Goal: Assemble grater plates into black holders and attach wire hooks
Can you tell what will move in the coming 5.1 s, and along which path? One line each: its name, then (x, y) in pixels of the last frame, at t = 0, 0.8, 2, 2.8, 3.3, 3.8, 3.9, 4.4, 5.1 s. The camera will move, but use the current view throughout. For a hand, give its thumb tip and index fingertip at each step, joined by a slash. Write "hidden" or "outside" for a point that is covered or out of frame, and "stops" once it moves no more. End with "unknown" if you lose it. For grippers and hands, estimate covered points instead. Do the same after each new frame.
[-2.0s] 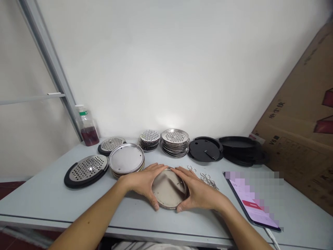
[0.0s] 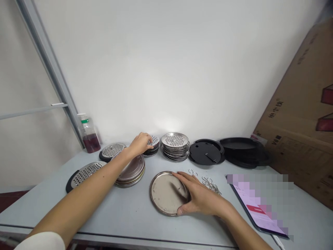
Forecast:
small perforated metal disc: (151, 141) (172, 186) (168, 192) (170, 194) stops
left hand: (153, 147)/(152, 144) (172, 212)/(172, 197) (165, 208)/(172, 173) (166, 211)/(174, 177) (165, 211)/(174, 177) (165, 212)/(174, 177) (165, 212)/(175, 177) (166, 210)/(174, 179) (170, 149)/(169, 142)
right hand: (180, 218)/(173, 173) (189, 168)/(188, 159) (180, 205)/(174, 177) (182, 209)/(173, 178) (181, 208)/(173, 178) (181, 208)/(172, 178) (181, 208)/(173, 178) (178, 200)/(172, 177) (177, 196)/(173, 175)

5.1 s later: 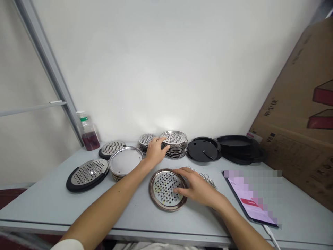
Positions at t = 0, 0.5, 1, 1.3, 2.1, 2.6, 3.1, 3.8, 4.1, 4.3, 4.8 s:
rimmed perforated grater plate: (173, 138) (173, 138) (173, 138) (172, 139) (184, 150) (172, 167) (168, 186) stops
left hand: (168, 146)/(167, 139) (169, 144)/(168, 144) (170, 142)/(168, 141) (167, 142)/(165, 141) (163, 150)/(162, 153) (157, 161)/(155, 170) (151, 175)/(147, 188) (152, 180)/(150, 183) (161, 214)/(160, 176) (161, 213)/(159, 176) (161, 212)/(160, 178)
right hand: (175, 191)/(171, 171) (175, 191)/(171, 171) (175, 186)/(172, 169) (182, 169)/(182, 158) (190, 163)/(209, 142) (188, 166)/(188, 153) (183, 205)/(180, 175) (184, 206)/(181, 174) (181, 214)/(178, 178) (179, 211)/(177, 177) (179, 210)/(178, 178)

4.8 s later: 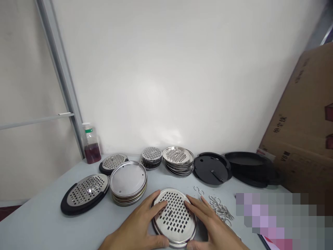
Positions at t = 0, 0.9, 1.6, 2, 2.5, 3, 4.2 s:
black round plastic holder: (212, 168) (212, 168) (212, 168) (212, 168) (212, 168) (212, 167) (170, 177)
left hand: outside/(166, 202) (176, 240)/(177, 193) (180, 237)/(178, 193) (180, 238)/(178, 194) (180, 236)/(179, 195) (180, 236)/(179, 195) (155, 172)/(154, 159)
right hand: (189, 248)/(186, 201) (187, 218)/(182, 193) (190, 201)/(187, 194) (206, 185)/(207, 186) (214, 184)/(216, 180) (219, 177)/(220, 175) (193, 182)/(194, 191)

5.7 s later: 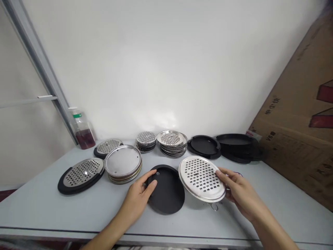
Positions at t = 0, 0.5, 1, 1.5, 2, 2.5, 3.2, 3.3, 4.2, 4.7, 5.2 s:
rimmed perforated grater plate: (201, 178) (192, 197) (189, 198) (182, 200) (181, 200) (179, 198) (172, 190) stops
black round plastic holder: (165, 189) (165, 195) (166, 195) (169, 196) (171, 196) (170, 196) (168, 191) stops
left hand: (156, 180)/(156, 171) (156, 218)/(156, 186) (154, 234)/(172, 174) (161, 233)/(171, 175) (162, 232)/(170, 173) (161, 232)/(170, 174) (160, 221)/(166, 172) (160, 221)/(167, 172) (162, 221)/(167, 171) (162, 222)/(168, 172) (161, 232)/(170, 177)
right hand: (215, 169)/(210, 168) (203, 185)/(199, 174) (201, 226)/(196, 178) (196, 232)/(189, 182) (191, 236)/(187, 186) (190, 231)/(187, 185) (187, 216)/(175, 175) (184, 216)/(172, 175) (183, 213)/(173, 171) stops

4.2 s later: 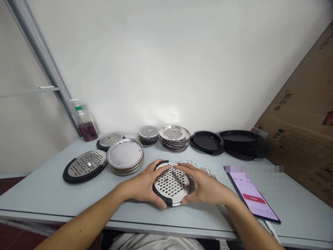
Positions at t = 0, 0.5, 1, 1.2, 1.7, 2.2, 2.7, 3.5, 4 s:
rimmed perforated grater plate: (171, 183) (171, 183) (172, 183) (173, 182) (172, 181) (173, 181) (178, 157) hidden hidden
black round plastic holder: (169, 183) (169, 184) (170, 183) (171, 183) (171, 182) (171, 181) (173, 167) (170, 176) (170, 180)
left hand: (163, 212)/(169, 165) (163, 212)/(170, 166) (162, 222)/(172, 170) (164, 220)/(173, 172) (166, 218)/(174, 173) (167, 208)/(173, 170) (167, 173)/(171, 160) (156, 164)/(159, 155) (163, 173)/(163, 161)
right hand: (184, 206)/(174, 165) (182, 206)/(174, 165) (182, 206)/(174, 165) (180, 206)/(173, 165) (179, 206)/(172, 165) (185, 203)/(174, 166) (183, 164)/(185, 152) (177, 183)/(178, 153) (180, 206)/(174, 159)

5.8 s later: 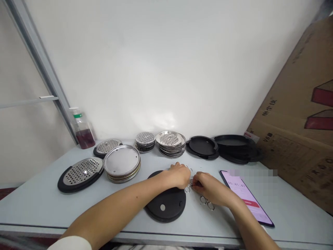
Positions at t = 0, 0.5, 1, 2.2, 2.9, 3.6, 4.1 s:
wire S-hook: (191, 183) (184, 163) (185, 156) (166, 166) (165, 167) (167, 162) (166, 160)
left hand: (186, 184)/(189, 185) (172, 168)/(172, 169) (187, 172)/(183, 171) (166, 165)/(165, 172) (166, 166)/(164, 174) (167, 166)/(167, 163) (160, 160)/(165, 160)
right hand: (197, 186)/(196, 191) (184, 164)/(187, 168) (187, 158)/(185, 155) (171, 167)/(165, 165) (170, 171)/(164, 173) (173, 164)/(167, 163) (173, 164)/(166, 162)

